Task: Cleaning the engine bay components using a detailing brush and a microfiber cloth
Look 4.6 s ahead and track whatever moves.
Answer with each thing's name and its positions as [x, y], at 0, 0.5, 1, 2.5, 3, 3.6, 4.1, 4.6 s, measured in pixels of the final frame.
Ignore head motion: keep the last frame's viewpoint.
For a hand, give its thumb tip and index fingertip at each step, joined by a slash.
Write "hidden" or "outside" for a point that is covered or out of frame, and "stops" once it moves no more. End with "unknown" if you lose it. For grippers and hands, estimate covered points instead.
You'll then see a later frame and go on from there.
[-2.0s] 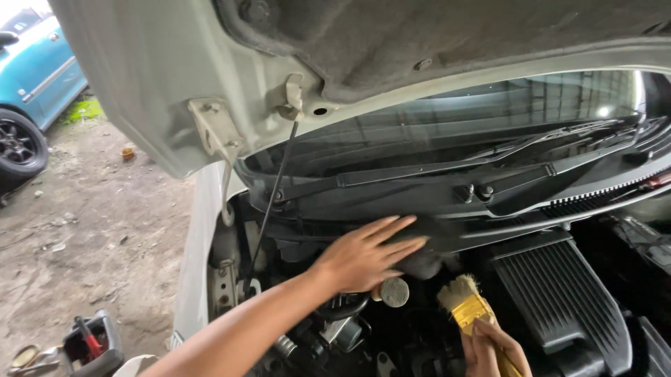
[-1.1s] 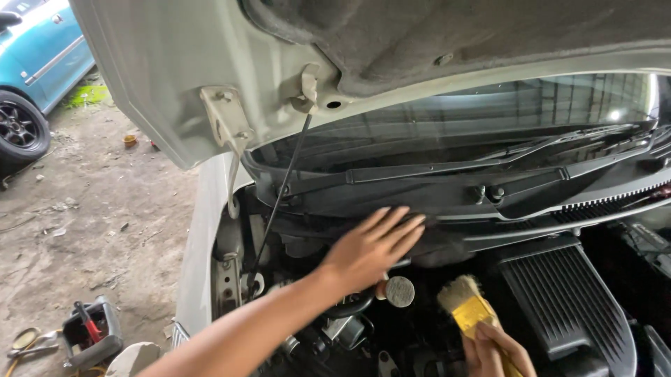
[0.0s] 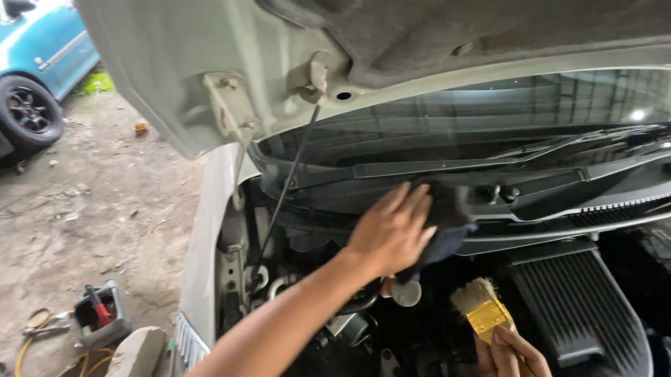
yellow paintbrush with red tip: [490, 318] [484, 317] outside [324, 182] [288, 193] [270, 187] [269, 159] [273, 168]
dark microfiber cloth: [442, 222] [470, 226] [451, 232] [308, 259] [304, 252] [289, 241] [306, 261] [314, 269]
left hand: [434, 230]/[429, 195] [460, 233]/[463, 201] [434, 248]/[443, 214] [292, 267]/[308, 249] [297, 260]/[295, 264] [300, 260]/[302, 261] [295, 262]/[300, 268] [295, 268]/[304, 269]
right hand: [490, 336]/[495, 335] [492, 345]/[490, 332] outside [308, 189]/[307, 186] [291, 196]/[283, 191] [256, 189]/[255, 184] [253, 161]/[259, 157] [254, 178]/[259, 171]

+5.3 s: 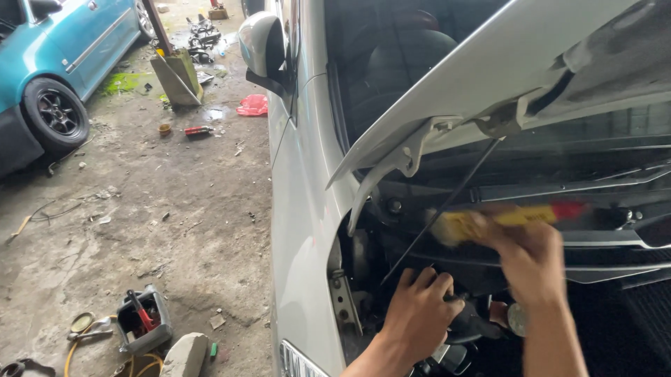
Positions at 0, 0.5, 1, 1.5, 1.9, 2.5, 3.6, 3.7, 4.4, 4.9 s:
yellow paintbrush with red tip: [493, 220] [441, 223] [488, 230] [625, 254] outside outside outside outside [669, 330] [627, 344]
dark microfiber cloth: [470, 304] [467, 312] [470, 301] [499, 258] [476, 229] [392, 233] [502, 244] [451, 237] [485, 245] [480, 324]
left hand: [442, 315]/[455, 307] [443, 322]/[456, 319] [439, 321]/[454, 318] [481, 282]/[497, 261] [498, 256]/[464, 224] [502, 252]/[429, 222] [535, 293]/[506, 253] [508, 282]/[458, 247] [507, 304]/[515, 251] [440, 315]/[458, 309]
right hand: [476, 225]/[473, 214] [425, 236]/[424, 226] [469, 233]/[465, 223] [617, 245]/[620, 243] outside outside outside outside outside/[661, 310] [615, 327]/[632, 318]

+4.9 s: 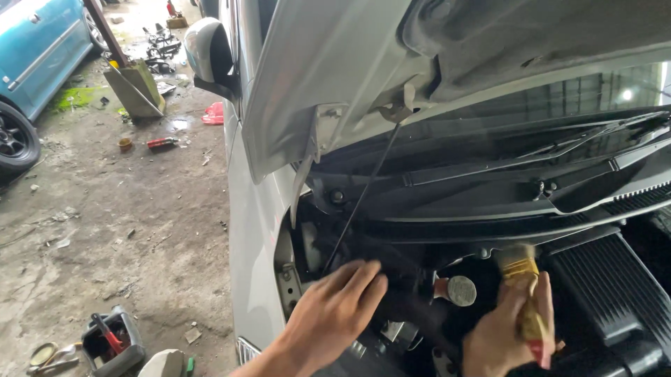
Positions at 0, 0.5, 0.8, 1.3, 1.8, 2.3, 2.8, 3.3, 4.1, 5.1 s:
yellow paintbrush with red tip: [525, 296] [452, 291] [466, 292] [384, 286] [376, 284] [354, 293] [389, 293] [421, 294] [488, 320] [491, 334]
dark microfiber cloth: [398, 293] [342, 346] [339, 343] [334, 347] [331, 347] [329, 353] [332, 351] [336, 356] [462, 250] [396, 266]
left hand: [364, 290]/[378, 283] [323, 350]/[318, 335] [320, 334]/[316, 337] [325, 356]/[315, 333] [320, 356]/[309, 334] [307, 356]/[309, 338] [313, 362]/[312, 337] [311, 349]/[309, 342] [439, 268]/[441, 271] [405, 272]/[410, 260]
right hand: [515, 283]/[528, 274] [436, 277]/[440, 263] [449, 284]/[454, 274] [368, 289]/[358, 277] [369, 283]/[362, 273] [343, 303]/[332, 293] [382, 297]/[375, 286] [410, 289]/[409, 275] [475, 316]/[481, 308] [484, 325]/[487, 320]

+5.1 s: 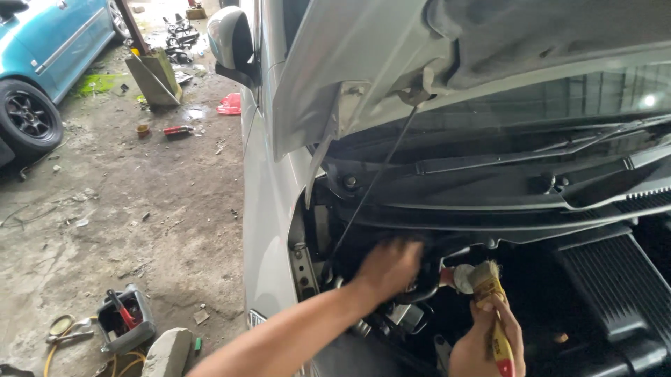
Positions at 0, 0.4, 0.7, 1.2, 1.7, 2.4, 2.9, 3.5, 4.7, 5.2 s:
yellow paintbrush with red tip: [494, 311] [488, 308] [492, 308] [487, 311] [486, 312] [494, 316] [492, 316] [484, 314] stops
dark microfiber cloth: [404, 249] [482, 244] [456, 250] [382, 256] [414, 259] [435, 242] [402, 264] [402, 263] [382, 266] [378, 262]
left hand: [413, 255]/[417, 244] [461, 264]/[477, 243] [433, 276]/[435, 267] [354, 266]/[356, 234] [392, 245]/[356, 223] [453, 263]/[442, 249] [385, 283]/[396, 261] [397, 280]/[392, 276] [375, 280]/[347, 226] [369, 275]/[350, 230]
right hand: [487, 302]/[490, 298] [483, 297]/[483, 297] [483, 300]/[486, 298] [479, 301]/[483, 296] [480, 301]/[483, 296] [484, 307]/[491, 301] [484, 306]/[490, 303] [478, 304]/[484, 301] stops

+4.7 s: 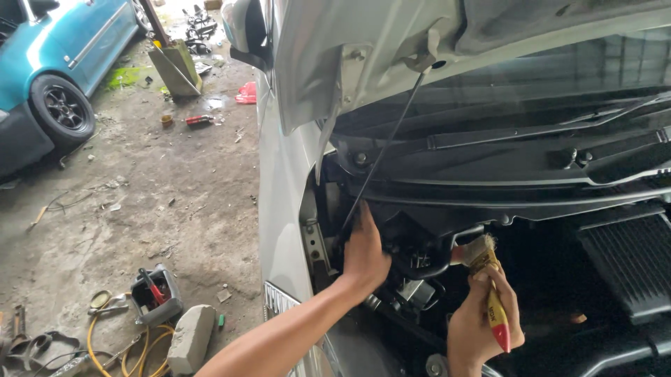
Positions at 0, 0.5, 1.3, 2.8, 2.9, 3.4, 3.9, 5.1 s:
yellow paintbrush with red tip: [491, 285] [492, 285] [484, 279] [485, 282] [486, 282] [494, 285] [392, 252] [477, 290]
dark microfiber cloth: [393, 239] [391, 236] [401, 234] [435, 239] [438, 236] [441, 260] [372, 321] [380, 293]
left hand: [386, 252]/[359, 199] [381, 249]/[363, 204] [392, 254]/[396, 230] [419, 234]/[418, 243] [423, 229]/[420, 242] [438, 264]/[442, 259] [367, 314]/[368, 307] [371, 290]/[365, 293]
right hand: [484, 273]/[489, 269] [488, 274]/[492, 270] [478, 270]/[479, 267] [480, 270]/[483, 266] [482, 270]/[484, 266] [491, 274]/[496, 271] [392, 242]/[390, 243] [455, 298]/[448, 283]

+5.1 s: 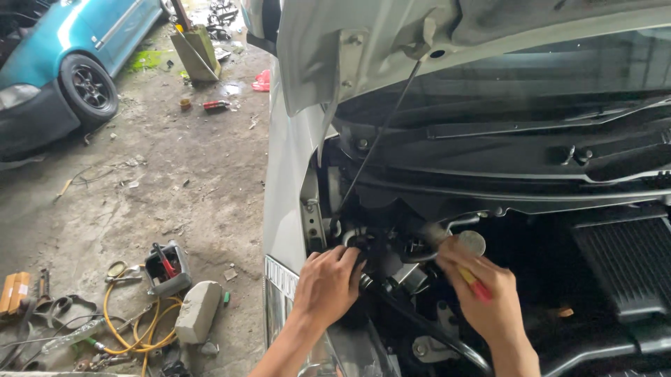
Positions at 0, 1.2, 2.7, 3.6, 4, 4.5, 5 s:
yellow paintbrush with red tip: [458, 264] [517, 229] [417, 253] [465, 255] [461, 258] [498, 228] [522, 235]
dark microfiber cloth: [369, 262] [408, 240] [363, 198] [373, 210] [380, 214] [380, 210] [380, 208]
left hand: [361, 259]/[355, 262] [395, 240]/[390, 237] [353, 210]/[349, 211] [362, 215]/[360, 222] [368, 215]/[362, 224] stops
right hand: [438, 270]/[432, 256] [510, 217]/[499, 219] [418, 238]/[413, 257] [456, 241]/[456, 252] [467, 244]/[462, 252] [497, 214]/[493, 244] [526, 221]/[519, 231]

